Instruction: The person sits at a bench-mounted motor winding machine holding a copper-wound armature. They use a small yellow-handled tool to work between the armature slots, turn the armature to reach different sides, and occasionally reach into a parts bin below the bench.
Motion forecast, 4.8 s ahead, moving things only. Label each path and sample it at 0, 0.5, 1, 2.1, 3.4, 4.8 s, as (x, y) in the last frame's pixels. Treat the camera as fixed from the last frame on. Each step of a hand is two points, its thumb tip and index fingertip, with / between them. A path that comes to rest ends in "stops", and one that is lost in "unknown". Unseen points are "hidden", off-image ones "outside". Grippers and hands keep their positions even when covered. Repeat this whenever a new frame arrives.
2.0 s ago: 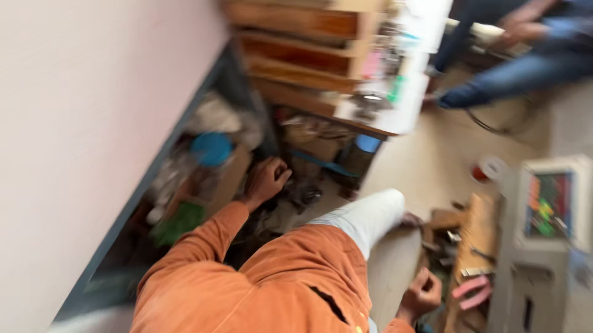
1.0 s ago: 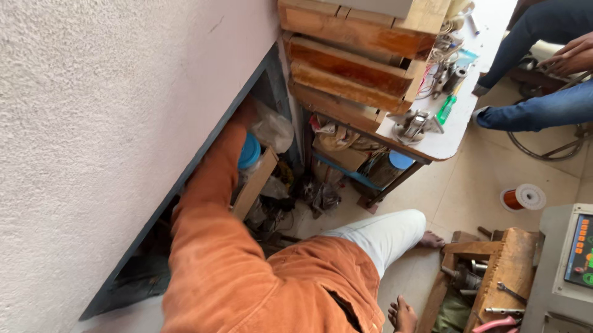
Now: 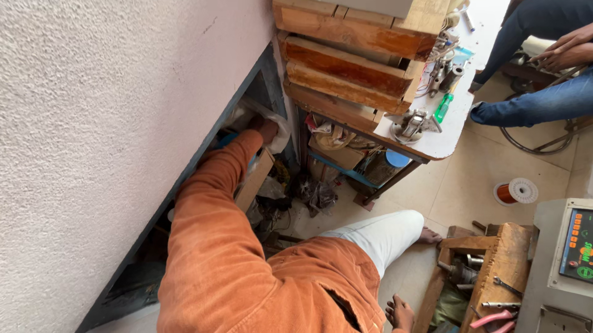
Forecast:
left hand: (278, 135)/(268, 135) (281, 128)/(272, 130) (273, 112)/(270, 117) outside outside outside
right hand: (393, 280)/(390, 286) (399, 285)/(395, 290) (397, 283)/(394, 289) (433, 331)/outside outside outside

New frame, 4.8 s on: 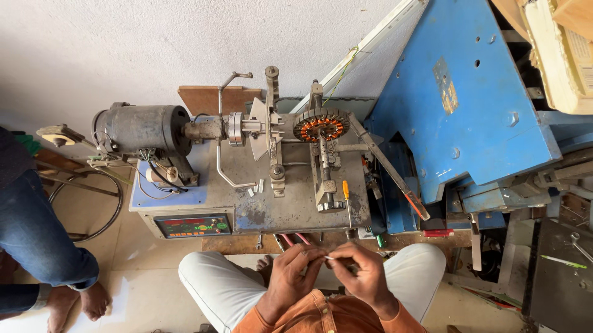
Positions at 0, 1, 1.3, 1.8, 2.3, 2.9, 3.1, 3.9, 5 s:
copper-wound armature: (322, 125) (322, 125) (322, 125) (325, 116) (322, 115) stops
small white insulation strip: (327, 257) (337, 241) (357, 155) (334, 118) (331, 120) (330, 121) (328, 120) (324, 117) hidden
left hand: (322, 261)/(321, 254) (332, 246)/(330, 241) (310, 129)/(308, 115) (318, 119)/(321, 103) (319, 121)/(320, 107) stops
right hand: (332, 262)/(333, 257) (339, 244)/(340, 241) (358, 160)/(359, 153) (336, 120)/(342, 120) (334, 121)/(339, 122) (335, 122)/(338, 123) (334, 121)/(337, 121) (327, 119)/(329, 116) (324, 122)/(324, 119)

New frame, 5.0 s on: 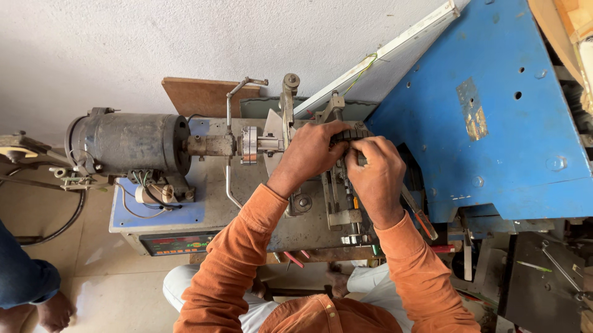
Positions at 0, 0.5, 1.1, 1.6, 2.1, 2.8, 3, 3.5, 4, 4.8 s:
right hand: (353, 147)/(354, 145) (355, 153)/(356, 143) (354, 148)/(356, 142) (355, 149)/(357, 142) (354, 149)/(356, 143) (355, 144)/(365, 137) (355, 143)/(366, 137) (355, 142)/(365, 137) (354, 140)/(366, 135) (351, 225)/(356, 215)

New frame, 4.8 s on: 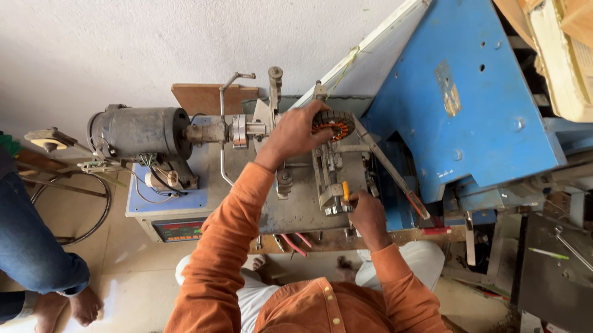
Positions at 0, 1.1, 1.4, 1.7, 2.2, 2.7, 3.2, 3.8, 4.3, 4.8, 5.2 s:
yellow-handled screwdriver: (347, 194) (357, 108) (353, 104) (349, 99) (352, 99) (340, 118) (347, 127) (380, 128) (361, 125) (367, 136) (375, 119)
right hand: (348, 210)/(352, 200) (344, 111)/(352, 104) (341, 109)/(347, 102) (338, 107)/(343, 99) (335, 107)/(346, 98) (328, 121)/(335, 114) (337, 125)/(342, 121) (367, 127)/(374, 122) (344, 124)/(353, 121) (349, 130)/(358, 130) (360, 118)/(367, 115)

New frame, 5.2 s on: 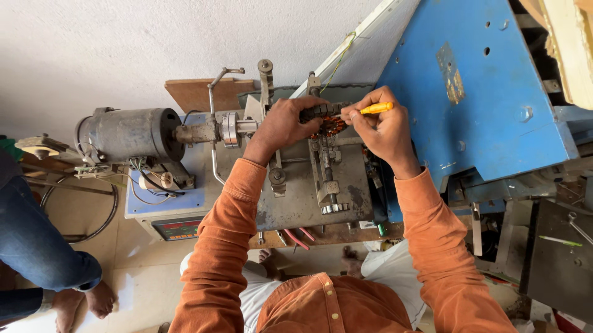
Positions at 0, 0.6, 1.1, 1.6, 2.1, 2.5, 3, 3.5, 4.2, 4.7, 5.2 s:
yellow-handled screwdriver: (371, 110) (365, 114) (358, 140) (356, 135) (354, 138) (360, 115) (349, 113) (365, 118) (385, 138) (346, 190) (346, 190)
left hand: (317, 122)/(324, 102) (319, 121)/(325, 102) (327, 121)/(325, 101) (324, 121)/(325, 102) (327, 121)/(324, 102) (328, 120)/(323, 102) (324, 121)/(324, 102) (326, 119)/(323, 102) (326, 118)/(323, 102) (226, 176)/(215, 148) (196, 244)/(195, 233)
right hand: (354, 110)/(362, 106) (349, 114)/(356, 111) (343, 130)/(350, 128) (340, 126)/(348, 126) (338, 130)/(346, 126) (344, 113)/(356, 110) (332, 114)/(346, 109) (347, 116)/(356, 115) (370, 147)/(379, 139) (352, 163)/(355, 156) (326, 123)/(329, 119)

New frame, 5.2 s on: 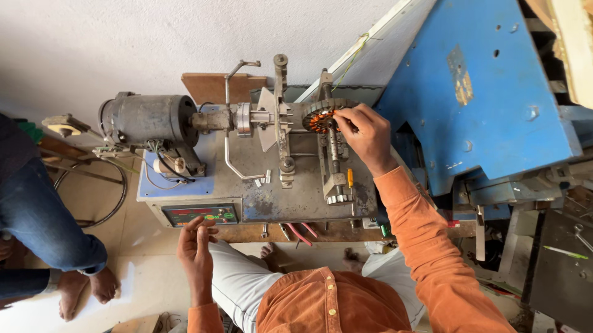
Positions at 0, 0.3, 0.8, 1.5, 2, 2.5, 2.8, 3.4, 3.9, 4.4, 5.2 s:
small white insulation strip: (258, 183) (258, 183) (258, 183) (303, 240) (328, 236) (332, 241) (328, 236) (361, 135) (344, 111) (340, 113) (335, 110)
left hand: (203, 229)/(203, 218) (224, 212)/(225, 203) (257, 189)/(254, 182) (293, 237)/(294, 231) (323, 240)/(322, 236) (328, 245)/(327, 239) (321, 238)/(319, 237) (318, 128)/(316, 111) (326, 112)/(327, 96) stops
right hand: (336, 116)/(339, 112) (335, 114)/(340, 112) (395, 147)/(400, 138) (335, 255)/(339, 240) (332, 240)/(334, 237) (335, 242)/(340, 241) (330, 243)/(333, 236) (362, 137)/(365, 133) (347, 111)/(350, 110) (344, 114)/(345, 115) (340, 112)/(340, 109)

